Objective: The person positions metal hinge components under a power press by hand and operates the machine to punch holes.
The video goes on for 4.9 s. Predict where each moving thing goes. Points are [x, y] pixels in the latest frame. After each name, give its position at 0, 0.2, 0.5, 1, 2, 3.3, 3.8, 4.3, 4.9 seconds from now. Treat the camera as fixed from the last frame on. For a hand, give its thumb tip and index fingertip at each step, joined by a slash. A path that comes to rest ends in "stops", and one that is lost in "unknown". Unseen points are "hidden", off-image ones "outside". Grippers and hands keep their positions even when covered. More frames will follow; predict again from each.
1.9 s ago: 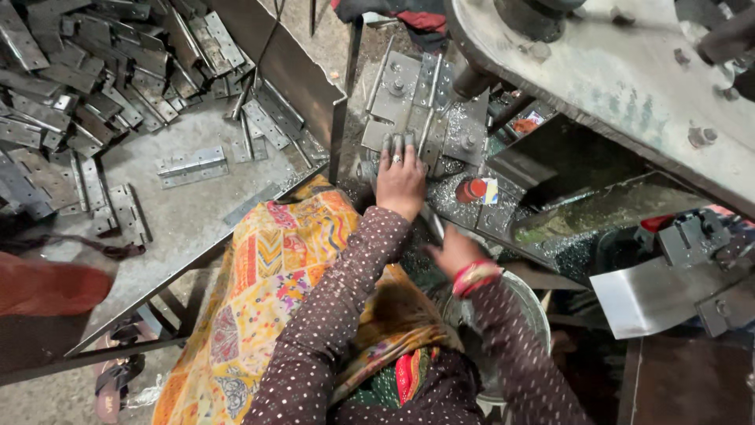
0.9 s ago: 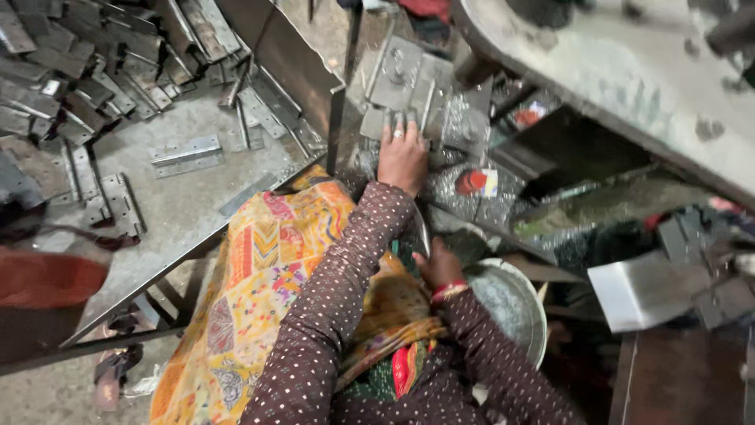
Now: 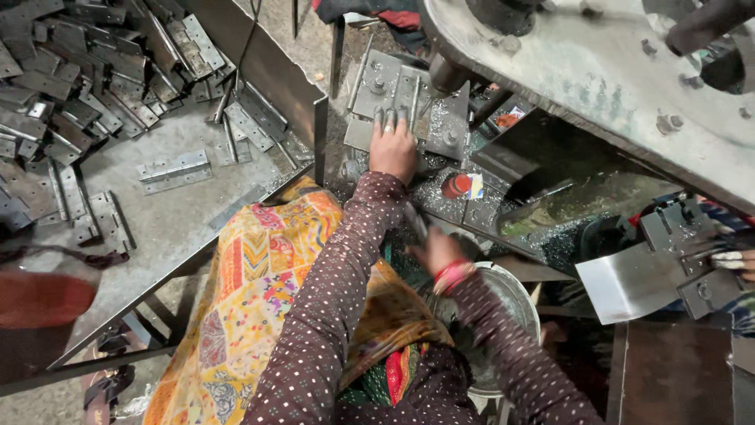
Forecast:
metal lever handle: [416, 223] [411, 242] [422, 216] [419, 221] [425, 219] [416, 237] [412, 240] stops
steel hinge: [412, 100] [412, 101] [415, 93] [416, 84] hidden hidden hidden hidden hidden
steel hinge: hidden hidden hidden hidden [423, 160] [416, 126] [411, 125] [408, 109] [410, 94]
left hand: [409, 139]/[405, 129] [407, 142]/[404, 133] [407, 131]/[405, 120] [405, 125]/[404, 117] [409, 188]/[412, 167] [408, 159]/[406, 148] [400, 162]/[398, 151] [406, 140]/[399, 126] [407, 133]/[403, 129]

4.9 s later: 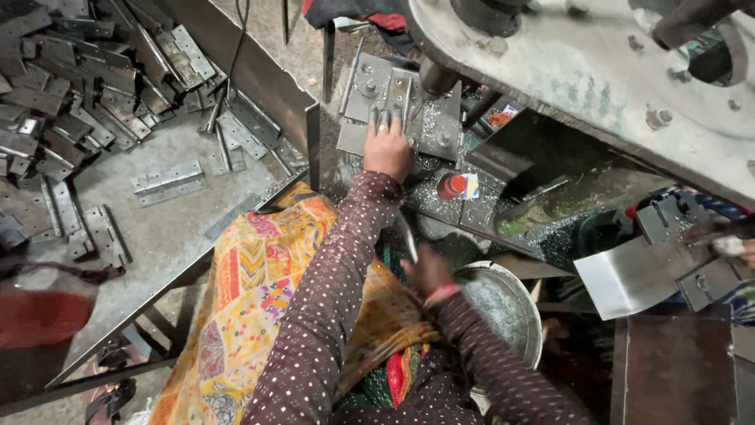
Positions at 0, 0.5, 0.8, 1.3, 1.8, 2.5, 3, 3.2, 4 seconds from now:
metal lever handle: [408, 241] [420, 225] [411, 249] [423, 224] [435, 221] [429, 219] [425, 230] [421, 228] [421, 217]
steel hinge: [107, 236] [107, 236] [107, 236] [107, 236] [113, 231] [133, 230] [173, 207] [218, 172] [407, 153]
left hand: [402, 140]/[399, 136] [403, 131]/[401, 126] [395, 133]/[393, 128] [212, 200]/[199, 196] [132, 249]/[117, 240] [145, 251]/[133, 246] [175, 219]/[163, 213] [224, 188]/[222, 176] [398, 185]/[393, 169]
right hand: [403, 258]/[425, 247] [409, 250]/[432, 239] [403, 265]/[421, 250] [415, 241]/[437, 236] [425, 240]/[448, 228] [419, 236]/[440, 227] [413, 241]/[430, 228] [412, 243]/[434, 235] [411, 245]/[437, 233]

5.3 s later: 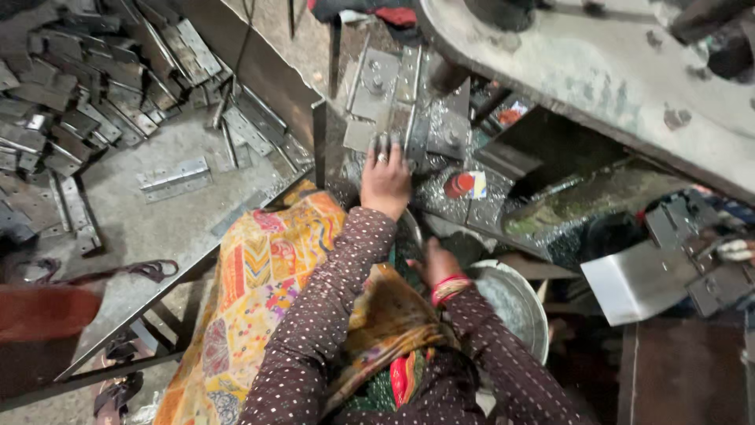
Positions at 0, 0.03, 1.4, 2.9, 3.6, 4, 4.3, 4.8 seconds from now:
metal lever handle: [416, 236] [420, 229] [416, 237] [425, 221] [428, 217] [420, 234] [422, 213] [421, 225]
steel hinge: [407, 130] [408, 131] [412, 96] hidden hidden hidden hidden hidden
steel hinge: hidden hidden hidden [405, 157] [411, 144] [408, 132] [409, 129] [411, 122]
left hand: [406, 166]/[403, 154] [407, 162]/[403, 150] [412, 134]/[407, 124] [413, 173]/[416, 170] [409, 175]/[403, 152] [403, 156]/[402, 143] stops
right hand: [411, 256]/[431, 244] [414, 252]/[434, 241] [409, 258]/[429, 248] [442, 210]/[475, 193] [423, 225]/[443, 208] [408, 252]/[429, 233] [416, 242]/[439, 219] [415, 247]/[436, 232]

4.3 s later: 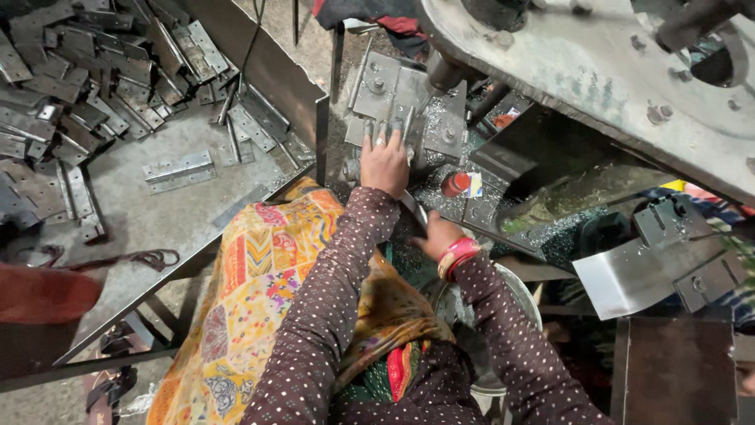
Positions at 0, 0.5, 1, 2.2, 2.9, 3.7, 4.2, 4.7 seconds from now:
metal lever handle: [419, 214] [417, 226] [411, 240] [419, 238] [430, 218] stops
steel hinge: [407, 130] [409, 124] [405, 112] [411, 80] stops
steel hinge: [178, 171] [178, 171] [178, 171] [178, 171] [159, 172] [183, 188] [145, 229] [154, 212]
left hand: [401, 155]/[399, 144] [401, 156]/[399, 147] [402, 152]/[399, 145] [405, 121]/[405, 114] [174, 170]/[174, 158] [214, 185]/[214, 176] [161, 225]/[155, 213] [168, 210]/[162, 206]
right hand: [412, 242]/[435, 220] [411, 248]/[432, 233] [404, 259]/[421, 250] [414, 259]/[428, 251] [425, 234]/[447, 229] [424, 231]/[443, 223] stops

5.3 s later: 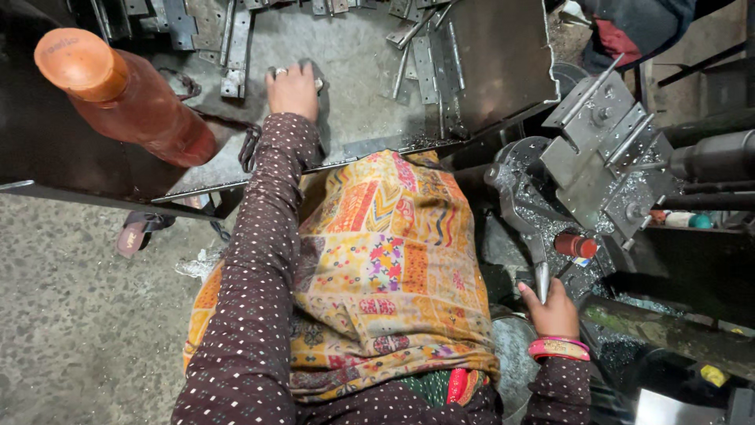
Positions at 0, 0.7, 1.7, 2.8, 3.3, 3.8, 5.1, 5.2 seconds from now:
metal lever handle: [541, 279] [528, 281] [538, 275] [531, 274] [535, 265] [516, 276] [518, 270] [525, 269]
steel hinge: [302, 80] [311, 114] [631, 242] [616, 186] [609, 196] [621, 187] [621, 187] [628, 180]
left hand: [307, 80]/[307, 71] [307, 117]/[305, 98] [570, 243]/[579, 216] [577, 203]/[576, 188] [573, 217]/[569, 195] [580, 202]/[578, 184] [575, 208]/[578, 191] [582, 200]/[581, 187]
right hand: [522, 286]/[548, 284] [507, 288]/[529, 292] [507, 291]/[536, 294] [507, 286]/[529, 289] [515, 280]/[538, 279] [491, 288]/[516, 289] [495, 286]/[519, 289] [501, 284]/[523, 287]

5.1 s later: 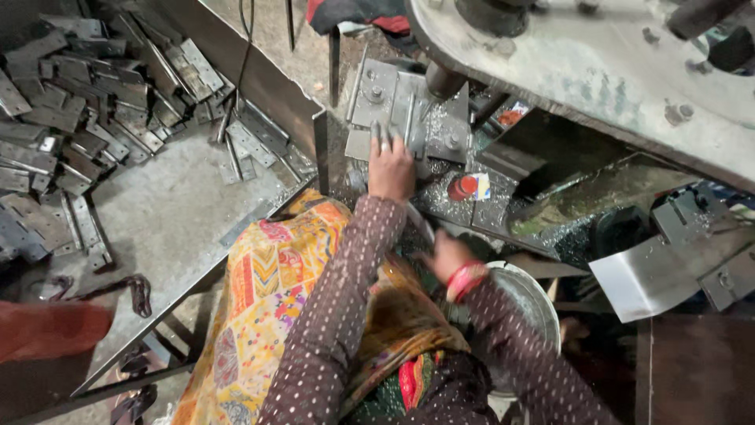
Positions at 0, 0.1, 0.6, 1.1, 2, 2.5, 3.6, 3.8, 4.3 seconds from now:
metal lever handle: [423, 227] [427, 222] [423, 231] [422, 245] [431, 226] [428, 221] [420, 241] [425, 225] [419, 234]
steel hinge: [407, 122] [410, 113] [409, 108] [409, 95] hidden hidden hidden hidden hidden
steel hinge: hidden hidden hidden hidden [393, 150] [410, 148] [403, 118] [408, 119] [409, 103]
left hand: [406, 156]/[399, 142] [408, 147]/[402, 137] [405, 146]/[400, 133] [401, 131]/[400, 130] [425, 149]/[424, 144] [406, 181]/[402, 158] [403, 158]/[398, 149] [406, 156]/[403, 149] [403, 148]/[400, 138]
right hand: [418, 252]/[441, 239] [421, 247]/[442, 235] [416, 261]/[439, 241] [414, 267]/[434, 253] [438, 219]/[466, 202] [424, 232]/[443, 215] [416, 262]/[433, 249] [419, 247]/[441, 232] [413, 259]/[433, 243]

